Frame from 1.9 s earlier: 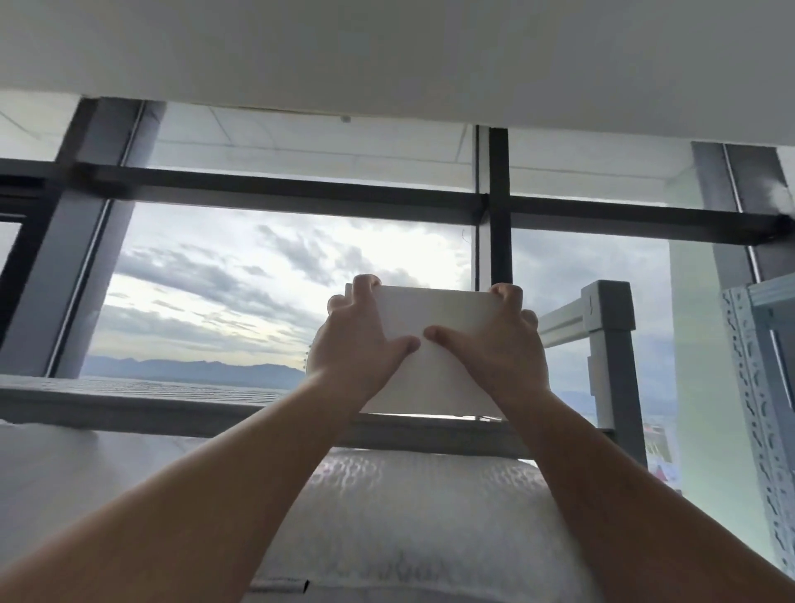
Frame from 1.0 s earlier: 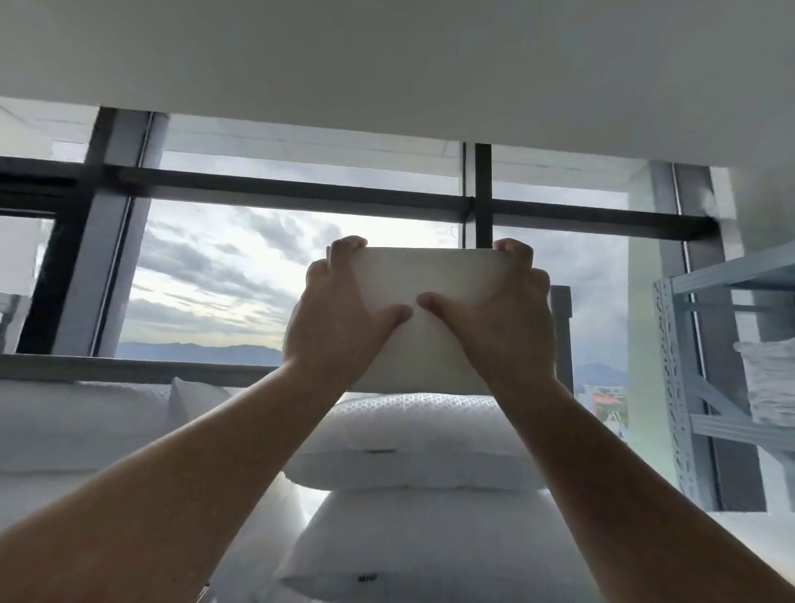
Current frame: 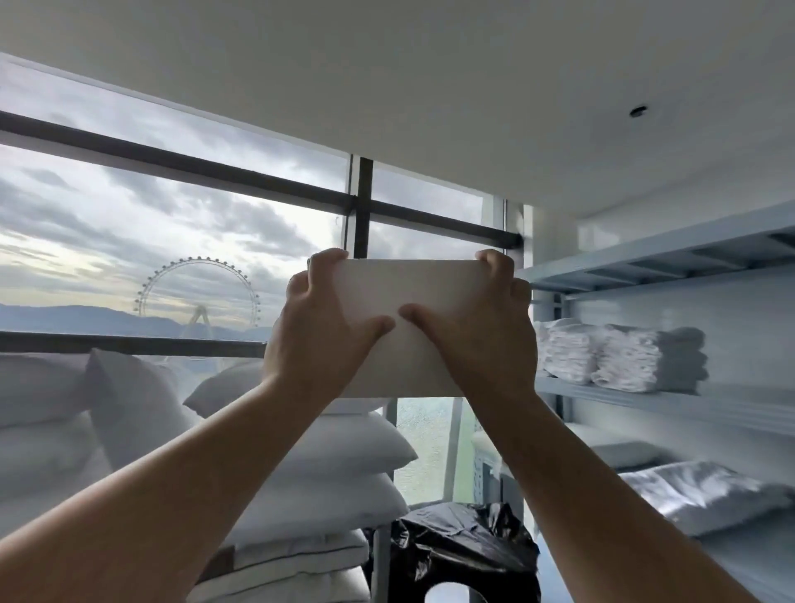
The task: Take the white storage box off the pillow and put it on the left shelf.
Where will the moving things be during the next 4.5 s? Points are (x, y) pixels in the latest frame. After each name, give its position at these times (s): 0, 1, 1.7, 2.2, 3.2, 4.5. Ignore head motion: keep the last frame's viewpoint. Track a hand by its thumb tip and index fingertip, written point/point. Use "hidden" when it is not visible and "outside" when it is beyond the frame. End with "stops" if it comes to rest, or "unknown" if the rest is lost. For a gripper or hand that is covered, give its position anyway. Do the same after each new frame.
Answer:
white storage box: (407, 327) outside outside outside outside outside
left hand: (391, 319)/(342, 254) outside outside outside outside outside
right hand: (404, 306)/(480, 254) outside outside unknown

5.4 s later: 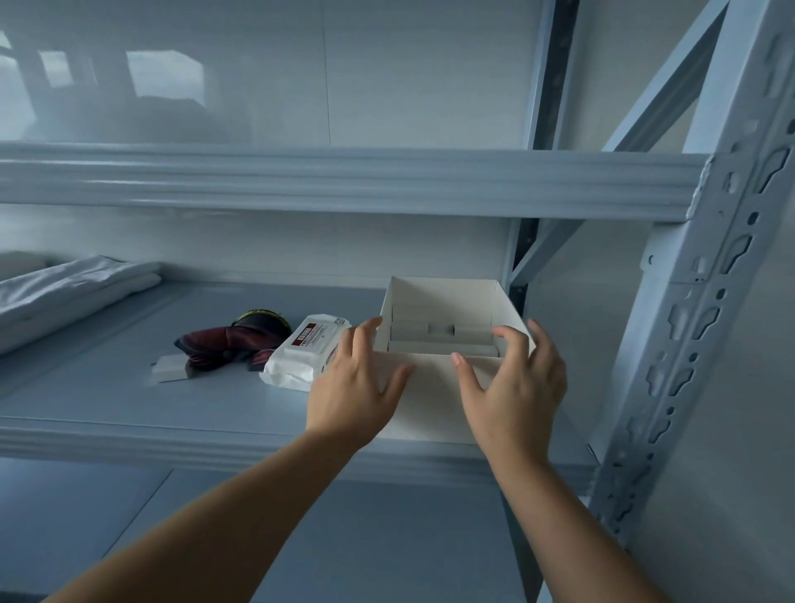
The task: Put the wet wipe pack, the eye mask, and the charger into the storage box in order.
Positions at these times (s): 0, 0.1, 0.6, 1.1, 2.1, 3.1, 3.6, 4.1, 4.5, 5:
white wet wipe pack: (304, 351) (304, 351) (304, 351) (305, 348) (325, 354) (342, 286) (429, 281) (460, 310) (455, 345) (438, 348)
left hand: (409, 363)/(378, 321) (391, 350)/(367, 320) (259, 336)/(247, 323) (280, 328)/(282, 310) (324, 352)/(312, 321) (320, 280)/(314, 251) (418, 276)/(411, 240) (472, 304)/(454, 275) (461, 351)/(452, 307) (431, 326)/(442, 315)
right hand: (458, 356)/(498, 336) (441, 349)/(471, 333) (279, 325)/(293, 309) (307, 328)/(320, 314) (347, 345)/(346, 332) (349, 291)/(342, 271) (452, 287)/(433, 268) (479, 311)/(457, 304) (492, 322)/(481, 313) (476, 319)/(465, 315)

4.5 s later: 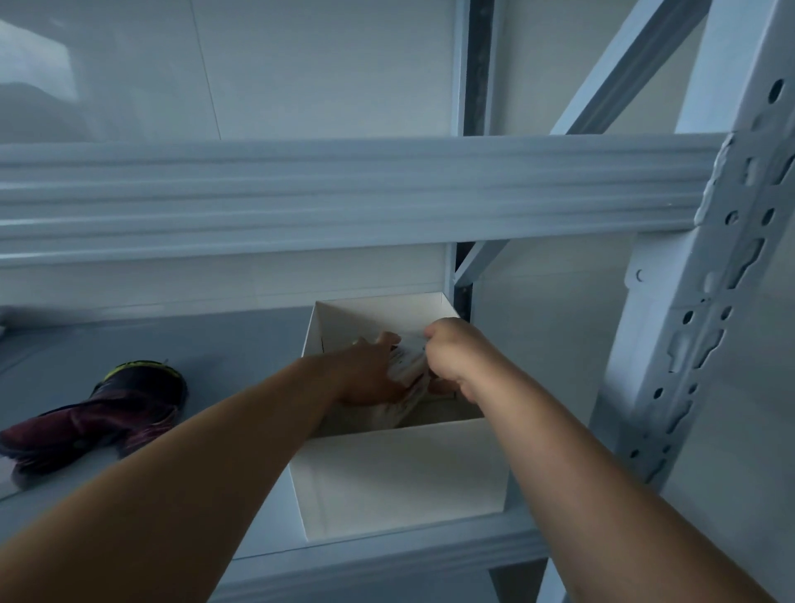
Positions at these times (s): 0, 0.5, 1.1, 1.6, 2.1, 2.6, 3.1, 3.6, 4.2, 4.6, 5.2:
white wet wipe pack: (402, 379) (382, 388) stops
dark red and black eye mask: (102, 415) (102, 415) (102, 415) (102, 415) (102, 415) (129, 411) (131, 379) (147, 370) (184, 316) (275, 297) (390, 291)
left hand: (410, 395)/(394, 334) (370, 370)/(382, 351) (208, 354)/(212, 355) (33, 397)/(33, 396) (62, 424)/(80, 395) (80, 407)/(119, 396) (62, 358)/(108, 345) (66, 363)/(109, 342) (102, 316)/(134, 283) (200, 311)/(228, 277) (337, 300)/(366, 267)
right hand: (444, 357)/(430, 342) (425, 354)/(411, 348) (306, 320)/(290, 312) (158, 356)/(164, 363) (130, 395)/(144, 379) (167, 395)/(172, 381) (173, 368)/(153, 359) (176, 383)/(161, 362) (189, 338)/(170, 311) (302, 316)/(266, 289) (442, 309)/(425, 284)

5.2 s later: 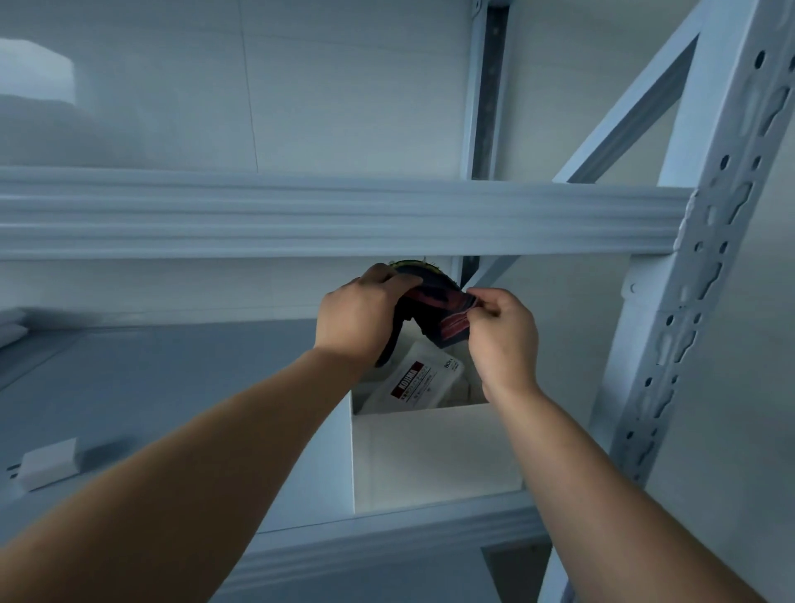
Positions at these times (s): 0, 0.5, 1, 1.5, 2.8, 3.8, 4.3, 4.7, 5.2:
dark red and black eye mask: (422, 300) (412, 357) stops
small white charger: (48, 464) (48, 464) (48, 464) hidden (43, 464) (123, 378) (219, 341) (309, 319) (406, 347)
left hand: (387, 303)/(413, 277) (394, 332)/(411, 333) (399, 350)/(409, 335) (277, 338)/(282, 322) (36, 478)/(67, 437) (119, 390)/(145, 353) (213, 353)/(231, 317) (306, 331)/(321, 296) (411, 356)/(416, 324)
right hand: (476, 313)/(464, 292) (454, 350)/(453, 337) (449, 333)/(432, 316) (345, 310)/(326, 301) (128, 408)/(142, 396) (182, 380)/(158, 374) (269, 347)/(252, 335) (358, 328)/(336, 317) (450, 348)/(425, 342)

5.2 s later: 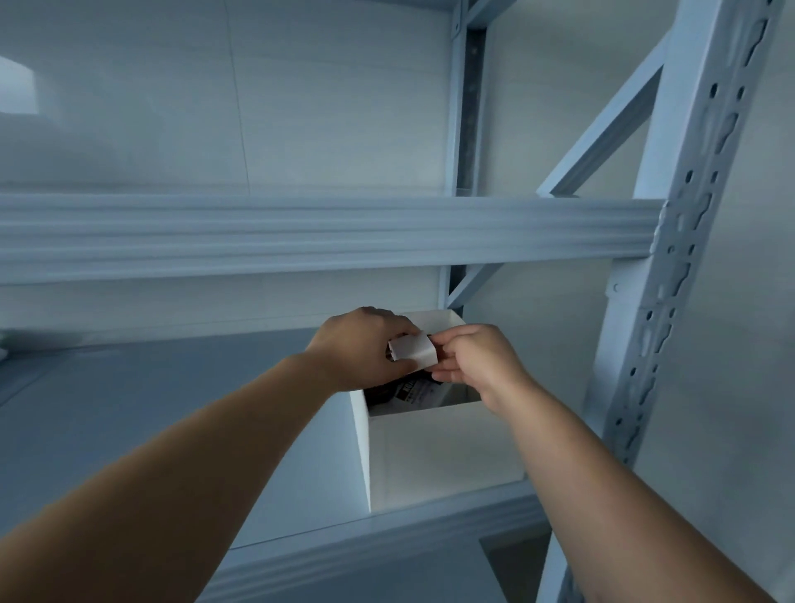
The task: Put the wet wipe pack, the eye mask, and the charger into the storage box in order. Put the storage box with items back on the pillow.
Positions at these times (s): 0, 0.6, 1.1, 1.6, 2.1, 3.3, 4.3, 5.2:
white storage box: (437, 416) (437, 416) (437, 416) (437, 416) (405, 423) (296, 461) hidden hidden
left hand: (419, 359)/(421, 329) (415, 391)/(421, 363) (405, 375)/(404, 378) (408, 423)/(387, 430) (358, 450)/(334, 453) (259, 551)/(191, 584) unknown
right hand: (453, 350)/(431, 345) (442, 366)/(435, 371) (438, 363)/(426, 379) (427, 383)/(423, 380) (416, 459)/(452, 413) (335, 521)/(394, 453) unknown

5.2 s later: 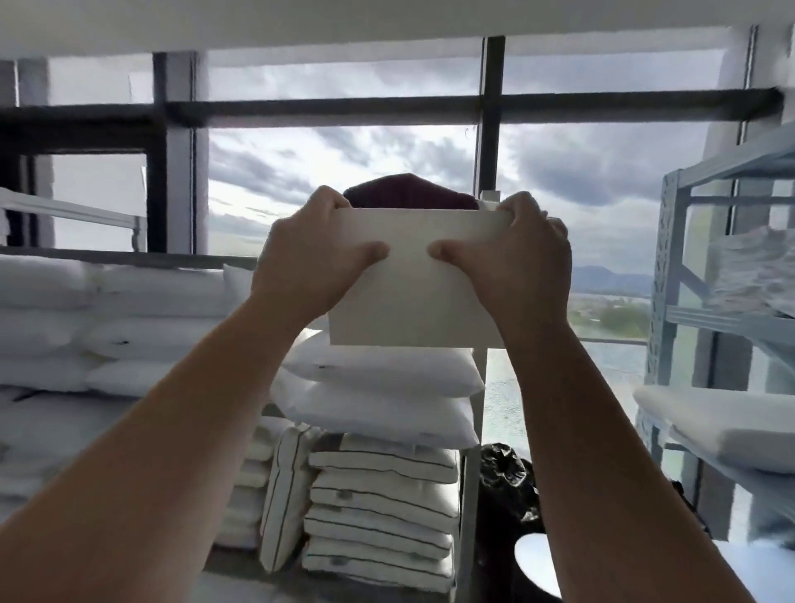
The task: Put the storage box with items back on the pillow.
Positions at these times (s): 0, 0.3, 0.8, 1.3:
white storage box: (416, 276) (403, 240) (369, 216) (378, 234)
left hand: (386, 245)/(352, 215) (381, 210)/(352, 188) (354, 198)/(338, 186) (364, 216)/(354, 203)
right hand: (427, 239)/(489, 213) (413, 207)/(458, 189) (370, 196)/(403, 183) (378, 216)/(405, 206)

